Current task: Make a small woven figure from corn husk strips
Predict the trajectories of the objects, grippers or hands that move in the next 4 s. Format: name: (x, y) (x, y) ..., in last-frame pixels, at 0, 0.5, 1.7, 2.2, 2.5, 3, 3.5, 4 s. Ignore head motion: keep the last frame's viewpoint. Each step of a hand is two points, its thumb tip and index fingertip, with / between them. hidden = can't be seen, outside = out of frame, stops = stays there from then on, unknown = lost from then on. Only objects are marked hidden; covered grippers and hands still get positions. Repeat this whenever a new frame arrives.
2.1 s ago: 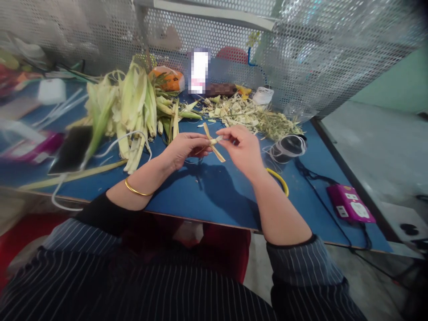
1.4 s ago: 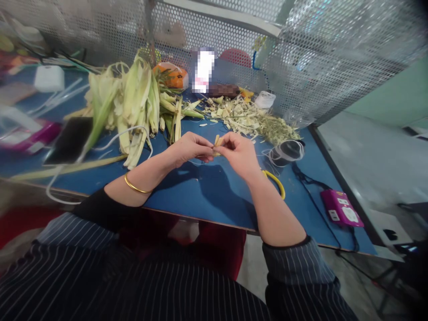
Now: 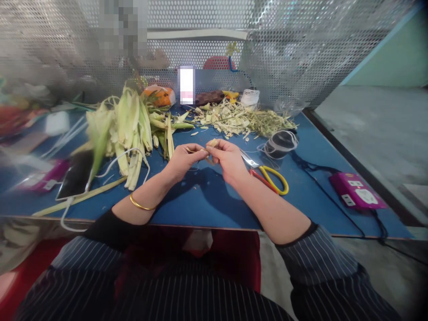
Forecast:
small corn husk figure: (208, 150) (209, 150) (203, 154) (205, 157) (206, 158) (214, 138) (201, 145) (204, 151)
left hand: (209, 153)/(207, 157) (210, 153)/(209, 156) (206, 157)/(206, 159) (206, 159)/(206, 160) (206, 159)/(206, 160) (184, 133)/(186, 136) (203, 151)/(202, 144) (202, 150)/(205, 151)
right hand: (206, 148)/(209, 148) (208, 147)/(210, 147) (210, 151)/(203, 154) (209, 153)/(207, 156) (212, 154)/(209, 157) (223, 139)/(222, 143) (212, 145)/(211, 149) (208, 148)/(210, 151)

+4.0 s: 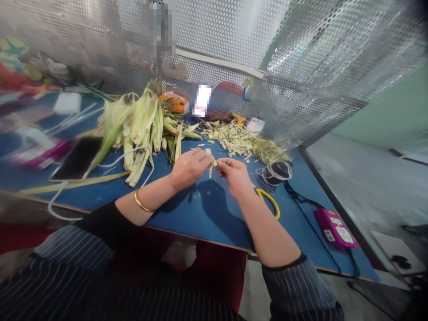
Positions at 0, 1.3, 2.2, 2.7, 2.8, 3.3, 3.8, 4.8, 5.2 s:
small corn husk figure: (213, 163) (209, 159) (207, 157) (202, 153) (202, 153) (200, 152) (212, 168) (203, 158) (204, 159)
thin white thread: hidden hidden (205, 176) (212, 158) (214, 156) (218, 168) (222, 160) (208, 168) hidden
left hand: (212, 162)/(213, 163) (216, 164)/(212, 166) (210, 153)/(207, 157) (205, 149)/(204, 153) (204, 148)/(203, 153) (203, 149)/(201, 152) (216, 166)/(213, 169) (208, 155)/(205, 159) (212, 160)/(209, 164)
right hand: (218, 162)/(218, 165) (216, 165)/(218, 164) (203, 168)/(206, 172) (223, 156)/(223, 162) (232, 153)/(231, 158) (232, 152)/(229, 158) (236, 151)/(233, 154) (213, 164)/(213, 169) (214, 163)/(210, 165)

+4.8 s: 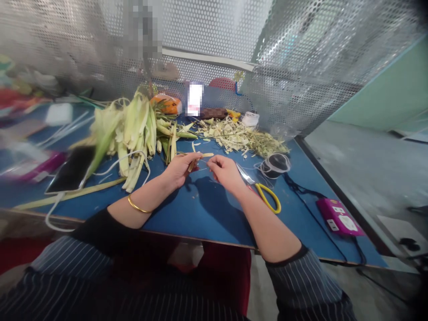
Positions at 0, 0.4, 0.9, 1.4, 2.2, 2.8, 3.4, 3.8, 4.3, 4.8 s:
small corn husk figure: (198, 158) (199, 159) (205, 164) (210, 161) (211, 169) (210, 162) (197, 154) (197, 157) (211, 168) (203, 156)
thin white thread: (204, 168) hidden hidden hidden (214, 163) (215, 159) (199, 168) (207, 166) (217, 163) (208, 168)
left hand: (202, 154)/(199, 159) (207, 160)/(205, 164) (213, 166)/(211, 170) (212, 160)/(212, 166) (213, 167)/(212, 173) (213, 161)/(209, 171) (205, 153)/(202, 161) (205, 159)/(202, 165) (214, 168)/(214, 175) (208, 154)/(206, 161)
right hand: (209, 163)/(209, 168) (208, 162)/(205, 165) (214, 160)/(213, 163) (209, 164)/(213, 166) (217, 160)/(215, 165) (220, 157)/(217, 161) (206, 165)/(202, 170) (206, 166)/(203, 173) (222, 152)/(220, 157) (214, 164)/(212, 169)

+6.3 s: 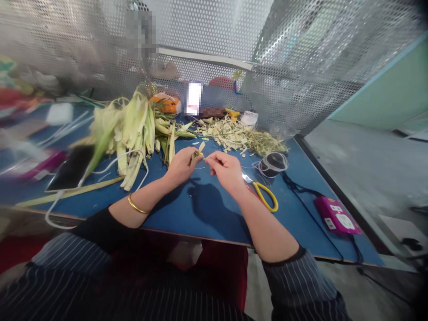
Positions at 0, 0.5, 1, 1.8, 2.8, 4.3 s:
small corn husk figure: (199, 154) (210, 177) (200, 187) (200, 183) stops
thin white thread: (202, 167) (210, 169) (203, 177) (202, 175) (203, 175) (202, 172)
left hand: (203, 157)/(200, 160) (203, 173)/(203, 173) (197, 182)/(198, 181) (200, 174)/(200, 178) (203, 172)/(203, 173) (203, 173)/(200, 172)
right hand: (208, 161)/(207, 167) (211, 165)/(210, 167) (207, 174)/(205, 179) (209, 175)/(206, 180) (210, 176)/(207, 180) (206, 174)/(206, 176)

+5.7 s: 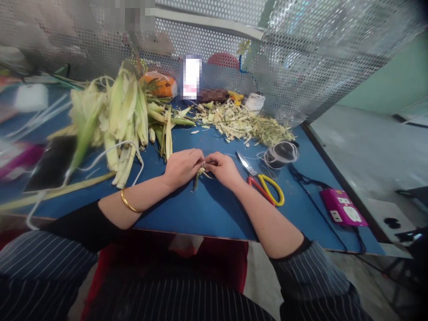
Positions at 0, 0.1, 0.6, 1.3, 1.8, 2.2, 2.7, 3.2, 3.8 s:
left hand: (202, 162)/(200, 163) (202, 162)/(200, 163) (191, 159)/(189, 161) (197, 160)/(193, 161) (206, 160)/(200, 161) (202, 166)/(200, 166) (202, 165)/(201, 166) (206, 167)/(205, 169) (205, 161)/(203, 162)
right hand: (204, 165)/(203, 165) (205, 165)/(205, 166) (210, 164)/(212, 167) (207, 155)/(209, 162) (207, 158)/(209, 163) (206, 162)/(209, 167) (207, 161)/(210, 165) (206, 159)/(204, 159) (204, 163)/(207, 167)

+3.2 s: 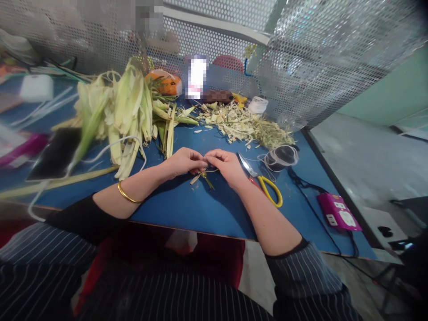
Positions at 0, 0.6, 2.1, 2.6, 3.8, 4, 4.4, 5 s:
small corn husk figure: (203, 175) (204, 172) (204, 169) (203, 169) (201, 160) (202, 163) (199, 167) (197, 175)
thin white thread: (209, 169) (206, 161) (205, 158) (207, 157) (205, 155) (205, 156) (204, 157) (201, 159)
left hand: (208, 166)/(207, 168) (207, 159)/(205, 160) (203, 157)/(202, 158) (206, 156)/(203, 158) (196, 154)/(196, 157) (200, 152)/(198, 155) (202, 152)/(199, 156) (207, 149)/(206, 152)

